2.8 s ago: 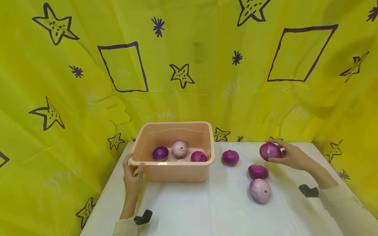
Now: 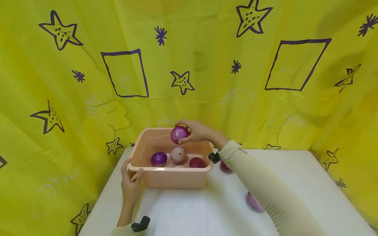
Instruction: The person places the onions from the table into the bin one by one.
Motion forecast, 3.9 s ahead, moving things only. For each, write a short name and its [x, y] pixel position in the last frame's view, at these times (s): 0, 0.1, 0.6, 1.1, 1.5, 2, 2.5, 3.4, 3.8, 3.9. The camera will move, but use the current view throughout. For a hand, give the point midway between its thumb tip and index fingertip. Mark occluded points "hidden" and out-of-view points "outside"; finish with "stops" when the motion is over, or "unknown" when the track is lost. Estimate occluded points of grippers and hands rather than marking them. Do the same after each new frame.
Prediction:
purple onion with a pale patch: [180, 135] [179, 136] [184, 160] stops
right hand: [180, 135] [179, 136] [177, 135] [184, 132] [204, 133] [231, 145] [253, 157] [258, 176] stops

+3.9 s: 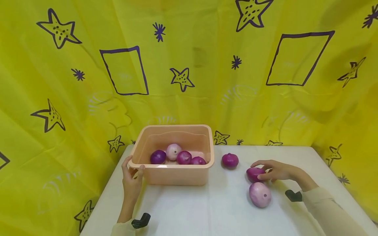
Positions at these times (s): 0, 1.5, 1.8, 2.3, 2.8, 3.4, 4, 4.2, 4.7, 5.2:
flattish purple onion: [256, 174] [258, 136] [259, 128] [258, 126] [245, 124] [208, 124] [183, 132] [179, 133] [171, 162] [171, 162]
right hand: [259, 174] [260, 138] [262, 130] [261, 128] [247, 125] [208, 125] [182, 133] [179, 135] [177, 132] [186, 131]

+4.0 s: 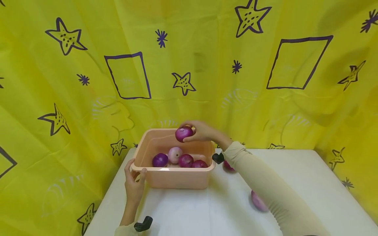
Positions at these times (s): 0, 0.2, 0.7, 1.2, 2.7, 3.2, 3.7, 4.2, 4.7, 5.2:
flattish purple onion: [184, 134] [181, 136] [173, 165] stops
large pale pink onion: [259, 201] [259, 201] [259, 201] [259, 201] [259, 201] [260, 198] [260, 197] [260, 188] [261, 151] [258, 138]
right hand: [184, 136] [180, 138] [178, 135] [187, 134] [258, 191] [263, 198] [262, 197] [261, 186] [263, 151] [262, 137]

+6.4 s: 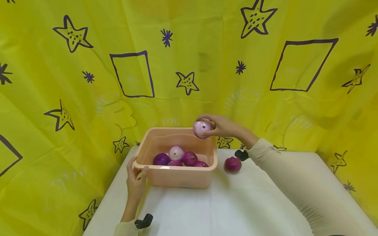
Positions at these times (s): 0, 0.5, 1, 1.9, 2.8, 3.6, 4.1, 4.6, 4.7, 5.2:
large pale pink onion: [203, 128] [185, 132] [183, 144] [178, 153] stops
magenta onion with a pointed tip: [233, 165] [233, 165] [233, 165] [233, 165] [233, 165] [233, 164] [233, 163] [233, 164] [234, 163] [238, 150]
right hand: [202, 128] [183, 132] [180, 134] [204, 126] [232, 142] [235, 163] [235, 165] [235, 165] [236, 165] [240, 151]

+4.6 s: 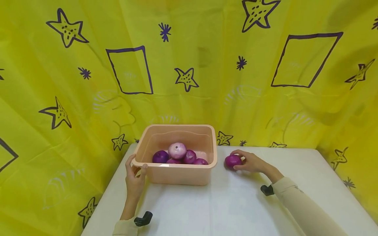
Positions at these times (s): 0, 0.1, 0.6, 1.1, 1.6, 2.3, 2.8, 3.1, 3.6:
magenta onion with a pointed tip: [233, 161] [234, 161] [238, 147] [240, 129] [231, 123] [199, 127] [188, 131] [187, 132] [202, 152]
right hand: [235, 162] [236, 162] [240, 149] [242, 131] [233, 126] [200, 129] [188, 132] [187, 134] [188, 130]

